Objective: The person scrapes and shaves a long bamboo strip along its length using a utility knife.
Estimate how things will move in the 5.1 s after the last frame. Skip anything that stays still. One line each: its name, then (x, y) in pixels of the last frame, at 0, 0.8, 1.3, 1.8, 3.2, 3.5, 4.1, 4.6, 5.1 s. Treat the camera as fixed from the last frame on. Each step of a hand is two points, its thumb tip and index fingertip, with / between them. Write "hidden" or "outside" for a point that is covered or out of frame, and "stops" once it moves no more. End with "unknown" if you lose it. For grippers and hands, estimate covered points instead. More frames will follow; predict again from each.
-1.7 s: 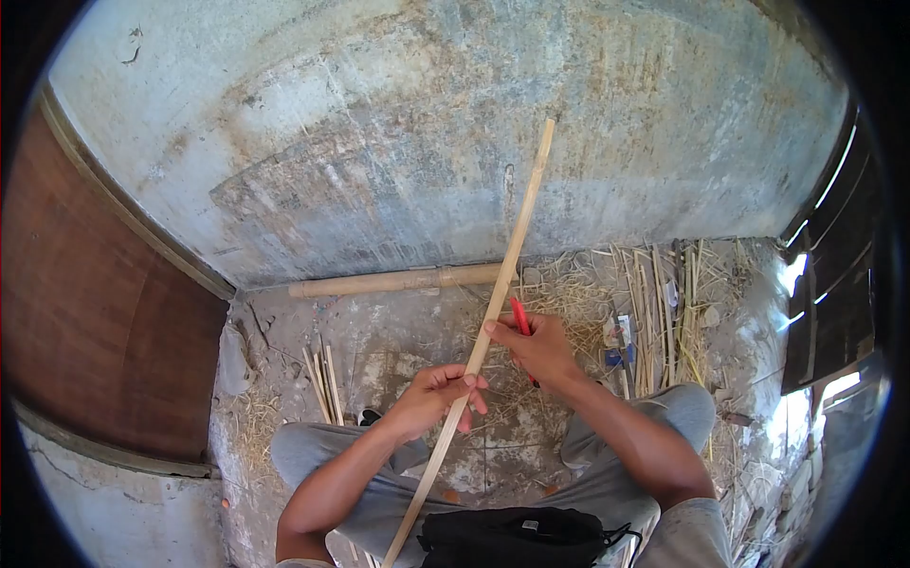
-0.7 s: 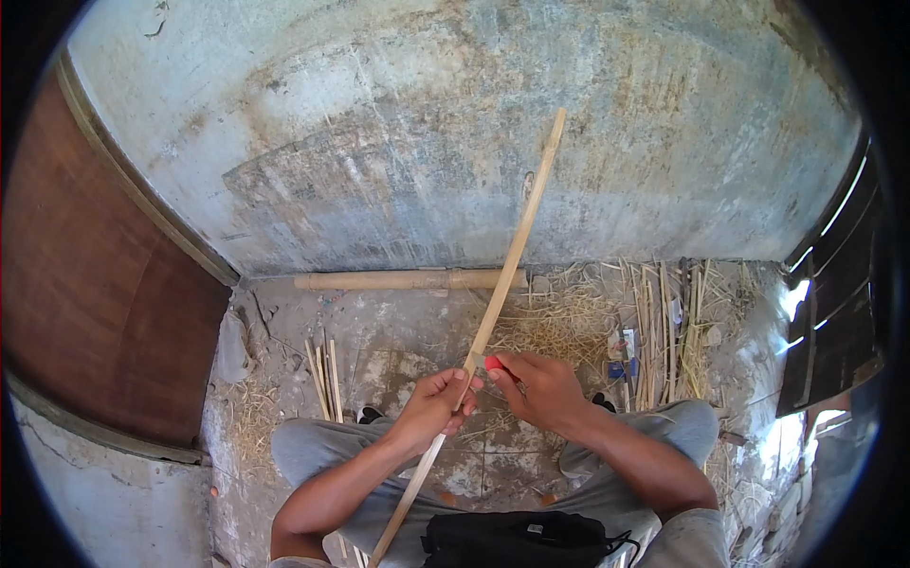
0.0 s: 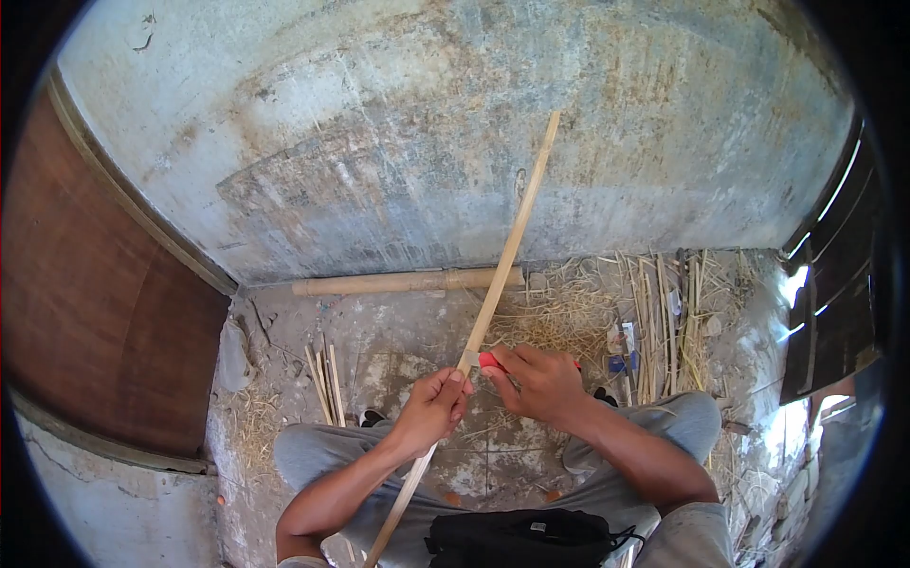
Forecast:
long bamboo strip: (479, 331) (480, 326) (484, 328) (532, 343) (483, 325) (484, 324) (484, 324) (495, 333) (522, 334)
red utility knife: (502, 362) (503, 354) (511, 337) (621, 248) (502, 358) (505, 355) (508, 345) (527, 319) (588, 262)
left hand: (459, 371)/(470, 392) (460, 371)/(470, 391) (462, 376)/(471, 398) (479, 413)/(485, 432) (465, 393)/(474, 397) (468, 392)/(475, 396) (467, 396)/(472, 401) (473, 407)/(475, 411) (478, 417)/(487, 420)
right hand: (490, 373)/(500, 356) (492, 363)/(498, 344) (500, 348)/(509, 334) (609, 244)/(608, 241) (490, 369)/(496, 351) (492, 365)/(498, 347) (495, 355)/(502, 339) (516, 322)/(519, 310) (576, 261)/(576, 256)

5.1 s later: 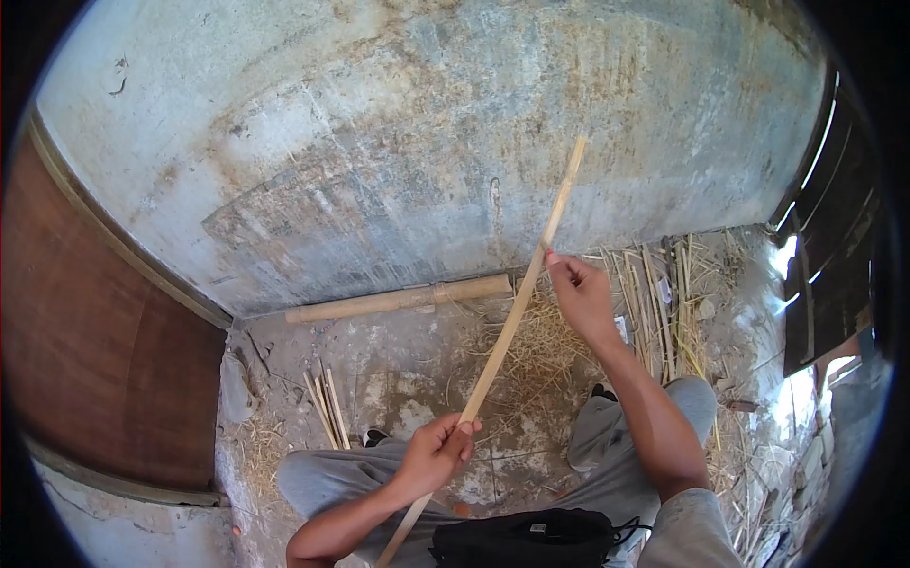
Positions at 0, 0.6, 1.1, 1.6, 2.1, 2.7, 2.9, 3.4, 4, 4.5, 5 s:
long bamboo strip: (503, 342) (487, 326) (471, 338) (468, 341) (467, 343) (468, 340) (470, 341) (468, 339) (469, 342) stops
red utility knife: (562, 264) (549, 326) (514, 353) (493, 370) (487, 369) (494, 364) (496, 362) (495, 360) (497, 356) (498, 352) (500, 347)
left hand: (468, 426)/(478, 429) (466, 413)/(477, 415) (455, 403)/(469, 407) (455, 406)/(469, 410) (449, 406)/(461, 416) (452, 405)/(463, 417) (455, 404)/(464, 417) (456, 405)/(464, 417) (458, 407)/(465, 419) (459, 411)/(465, 423) (459, 415)/(464, 426)
right hand: (549, 265)/(550, 260) (523, 330)/(525, 323) (499, 366)/(511, 348) (487, 374)/(489, 364) (478, 380)/(494, 378) (481, 375)/(498, 374) (483, 374)/(499, 372) (482, 372)/(497, 369) (485, 366)/(500, 364) (488, 359)/(505, 361) (489, 354)/(507, 356)

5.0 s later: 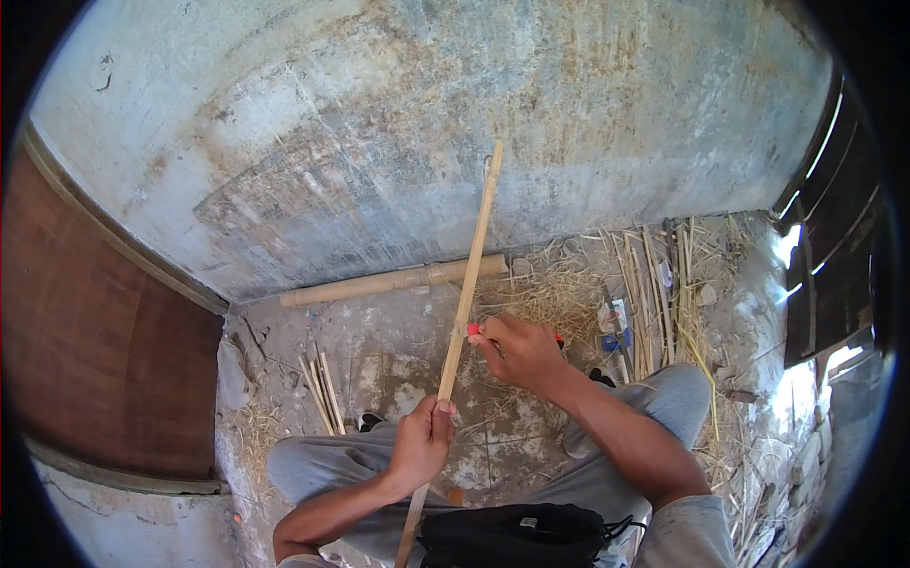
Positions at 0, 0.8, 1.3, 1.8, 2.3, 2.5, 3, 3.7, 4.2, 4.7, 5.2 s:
long bamboo strip: (458, 334) (458, 340) (460, 351) (455, 370) (421, 380) (422, 376) (429, 377) (455, 337) (470, 327) stops
red utility knife: (489, 332) (492, 325) (503, 309) (509, 295) (525, 274) (524, 282) (495, 302) (504, 303) (503, 314) (520, 284) (483, 376)
left hand: (446, 403)/(452, 415) (446, 409)/(453, 418) (445, 417)/(452, 426) (426, 454)/(432, 463) (390, 480)/(403, 486) (395, 471)/(409, 478) (412, 480)/(414, 478) (423, 403)/(428, 395) (446, 360)/(465, 363) (446, 422)/(452, 423) (431, 406)/(449, 421)
right hand: (477, 340)/(496, 342) (480, 330)/(496, 330) (488, 311)/(506, 313) (500, 291)/(513, 294) (515, 274)/(529, 280) (509, 276)/(522, 283) (481, 303)/(491, 305) (469, 307)/(478, 319) (471, 317)/(476, 331) (493, 285)/(503, 307) (479, 386)/(480, 365)

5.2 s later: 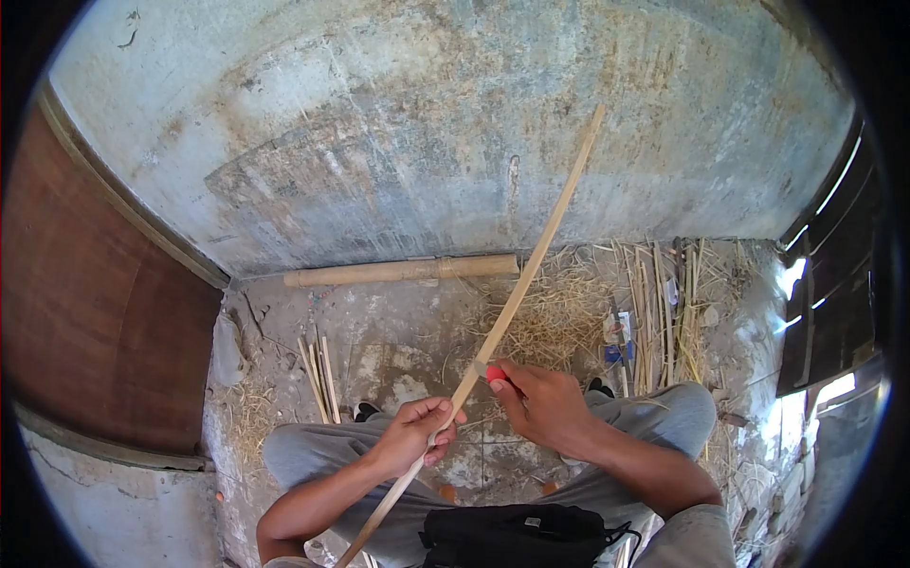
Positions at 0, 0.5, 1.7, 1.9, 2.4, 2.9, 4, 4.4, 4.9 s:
long bamboo strip: (500, 327) (495, 341) (507, 319) (505, 323) (504, 314) (480, 322) stops
red utility knife: (505, 376) (519, 354) (522, 354) (521, 353) (519, 347) (493, 377) (495, 372) (494, 369) (499, 357)
left hand: (448, 403)/(464, 420) (454, 411)/(467, 423) (310, 453)/(309, 432) (357, 400)/(363, 387) (469, 378)/(482, 383) (444, 388)/(462, 402) (446, 394)/(455, 412) stops
right hand: (500, 386)/(502, 365) (488, 360)/(491, 356) (486, 358)/(493, 360) (487, 356)/(493, 359) (491, 350)/(498, 351) (484, 384)/(490, 357) (482, 384)/(493, 364) (480, 381)/(494, 360) (485, 365)/(500, 345)

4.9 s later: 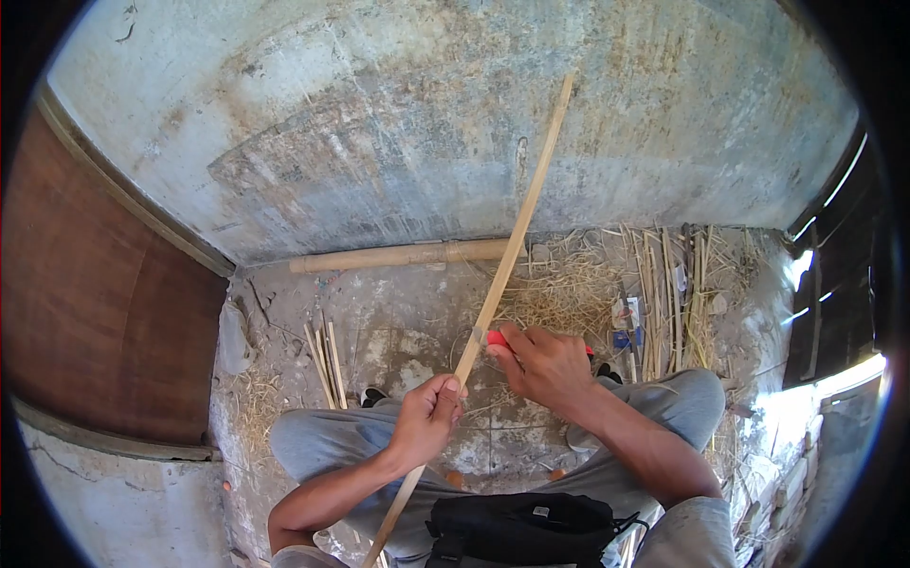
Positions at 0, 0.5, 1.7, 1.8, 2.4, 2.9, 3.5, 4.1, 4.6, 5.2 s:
long bamboo strip: (489, 307) (491, 308) (483, 348) (481, 351) (457, 382) (437, 416) (376, 341) (403, 348) (328, 287) (304, 394)
red utility knife: (509, 341) (518, 324) (553, 281) (557, 281) (551, 282) (580, 262) (585, 272) (547, 293) (524, 335) (494, 365)
left hand: (457, 381)/(465, 398) (455, 392)/(463, 403) (409, 473)/(415, 486) (403, 480)/(410, 493) (382, 504)/(385, 519) (349, 526)/(351, 536) (266, 453)/(265, 448) (302, 449)/(304, 458) (268, 428)/(279, 437) (283, 403)/(258, 398)
right hand: (495, 349)/(510, 328) (505, 333)/(517, 315) (542, 284)/(549, 271) (545, 282)/(552, 270) (539, 283)/(548, 271) (573, 257)/(574, 256) (559, 266)/(572, 257) (511, 301)/(524, 268) (520, 339)/(523, 328) (495, 361)/(477, 335)

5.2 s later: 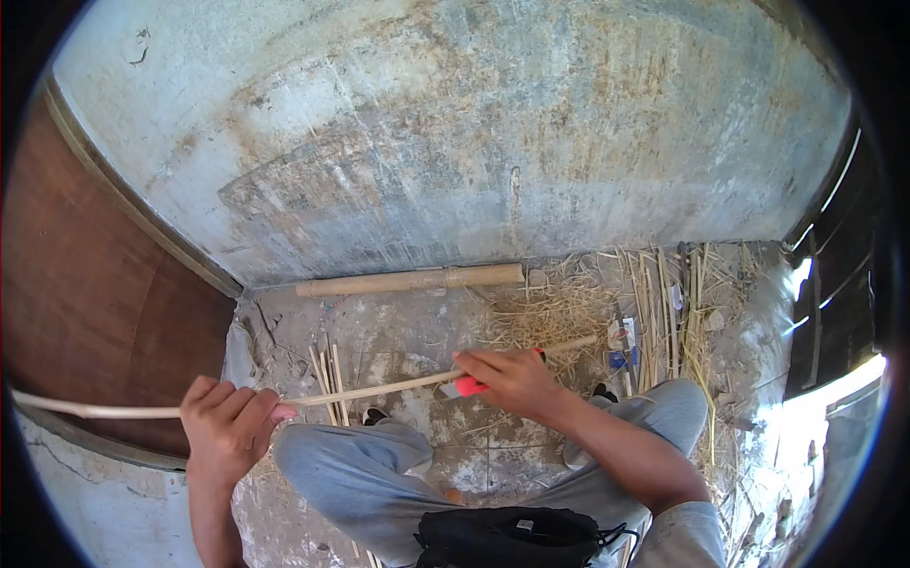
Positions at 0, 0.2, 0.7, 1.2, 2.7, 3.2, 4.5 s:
long bamboo strip: (306, 402) (335, 328) (591, 229) (501, 281) (527, 320) (518, 329) (494, 331)
red utility knife: (481, 382) (488, 368) (524, 346) (578, 298) (551, 326) (548, 322) (500, 395)
left hand: (286, 408)/(264, 403) (269, 352)/(223, 332) (480, 370)/(475, 350) (367, 370)/(369, 379) (476, 408)/(474, 390) (490, 415)/(494, 417) (463, 392)/(477, 402)
right hand: (482, 378)/(464, 354) (479, 365)/(470, 344) (494, 338)/(496, 319) (550, 283)/(549, 261) (519, 322)/(516, 324) (515, 315)/(515, 322) (496, 401)/(496, 389)

